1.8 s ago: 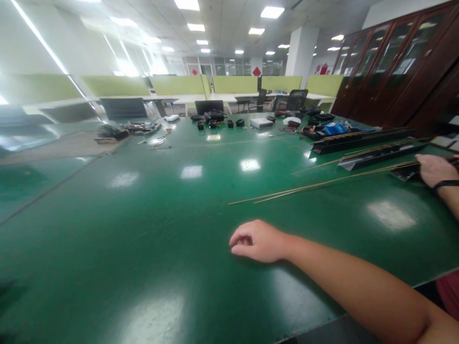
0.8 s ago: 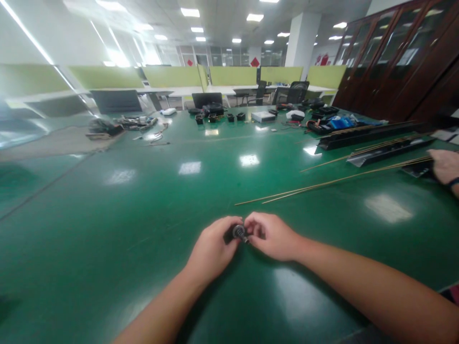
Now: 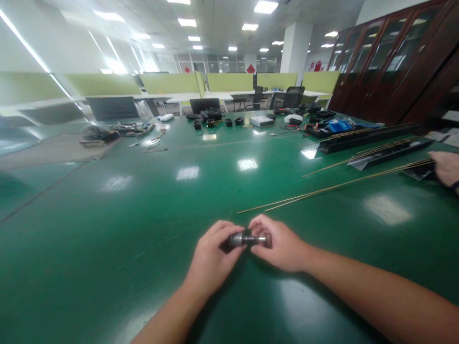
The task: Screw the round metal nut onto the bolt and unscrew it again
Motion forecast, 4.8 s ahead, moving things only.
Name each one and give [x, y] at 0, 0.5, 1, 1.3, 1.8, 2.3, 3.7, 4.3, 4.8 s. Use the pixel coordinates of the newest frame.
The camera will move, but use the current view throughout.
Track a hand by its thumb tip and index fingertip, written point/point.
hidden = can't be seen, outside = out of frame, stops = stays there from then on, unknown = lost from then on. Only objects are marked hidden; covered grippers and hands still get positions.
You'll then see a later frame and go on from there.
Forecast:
dark metal bolt: [255, 240] [257, 241] [256, 241] [256, 242] [229, 240] [251, 237] [257, 242] stops
right hand: [255, 251]/[249, 231] [254, 254]/[249, 232] [256, 252]/[249, 241] [256, 253]/[249, 243] [254, 256]/[247, 241] [254, 253]/[248, 235] [253, 250]/[252, 248] [253, 249]/[252, 247] [254, 247]/[252, 244]

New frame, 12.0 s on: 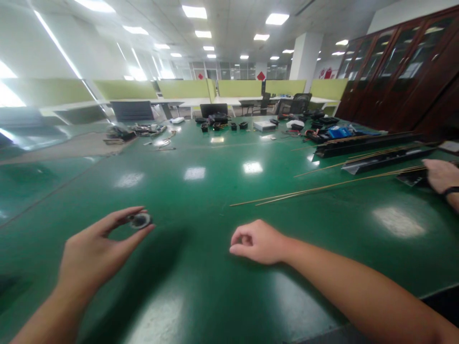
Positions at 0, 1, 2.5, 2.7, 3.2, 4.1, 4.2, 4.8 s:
round metal nut: [141, 221] [232, 228] [228, 222] [227, 224] [231, 225] stops
dark metal bolt: hidden [226, 234] [241, 220] [241, 220] [246, 223] stops
left hand: [150, 221]/[140, 209] [238, 234]/[239, 223] [234, 227]/[235, 219] [235, 228]/[237, 219] [239, 229]/[241, 219] [239, 234]/[234, 226] stops
right hand: [231, 253]/[234, 249] [244, 236]/[242, 228] [240, 231]/[239, 214] [240, 230]/[240, 215] [242, 228]/[239, 225] [242, 231]/[240, 229] stops

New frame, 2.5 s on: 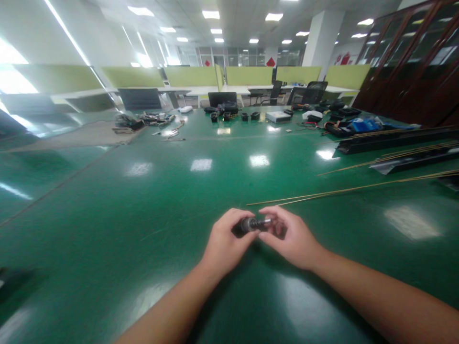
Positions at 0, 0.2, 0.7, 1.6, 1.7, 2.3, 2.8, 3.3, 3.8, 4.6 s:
dark metal bolt: [263, 223] [263, 223] [268, 226] [269, 230] [269, 230] [268, 230] [268, 230] [266, 229] [264, 226] [260, 223]
left hand: [255, 230]/[256, 221] [256, 232]/[258, 221] [261, 233]/[263, 222] [260, 238]/[255, 229] [258, 239]/[254, 229] [257, 239]/[253, 228] [256, 239]/[251, 227] [255, 237]/[250, 226] [253, 235]/[247, 224] [250, 231]/[243, 219]
right hand: [262, 235]/[260, 216] [263, 234]/[261, 216] [264, 231]/[260, 227] [263, 235]/[261, 232] [263, 236]/[261, 233] [264, 235]/[262, 233] [264, 236]/[263, 233] [264, 233]/[264, 231] [266, 230]/[265, 228] [267, 225]/[267, 223]

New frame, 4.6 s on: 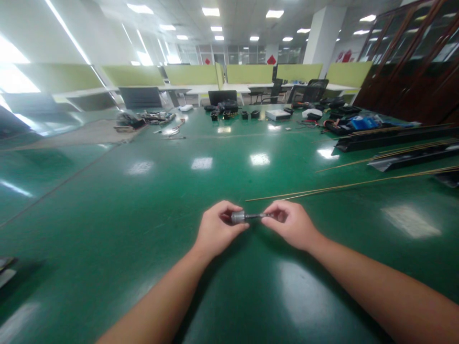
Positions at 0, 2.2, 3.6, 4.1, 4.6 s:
round metal nut: [238, 217] outside outside [96, 288] [136, 252]
dark metal bolt: [257, 216] outside outside [66, 299] [124, 253]
left hand: [248, 225]/[242, 214] [214, 271]/[218, 250] unknown
right hand: [264, 219]/[265, 218] [257, 249]/[261, 244] [256, 267]/[255, 260] stops

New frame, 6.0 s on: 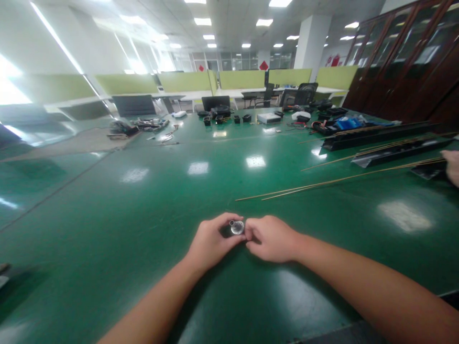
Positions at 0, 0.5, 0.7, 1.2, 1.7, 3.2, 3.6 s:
dark metal bolt: [232, 223] [236, 222] [243, 222] [239, 229] [235, 224] [248, 229] [248, 229]
left hand: [243, 236]/[243, 222] [244, 237]/[244, 225] [244, 236]/[243, 223] [242, 234]/[244, 224] [242, 233]/[240, 223] [240, 235]/[237, 229] [239, 236]/[237, 229]
right hand: [252, 244]/[249, 241] [248, 245]/[249, 242] [247, 245]/[250, 242] [245, 247]/[249, 243] [246, 243]/[248, 239] [249, 235]/[245, 231] [248, 235]/[244, 233]

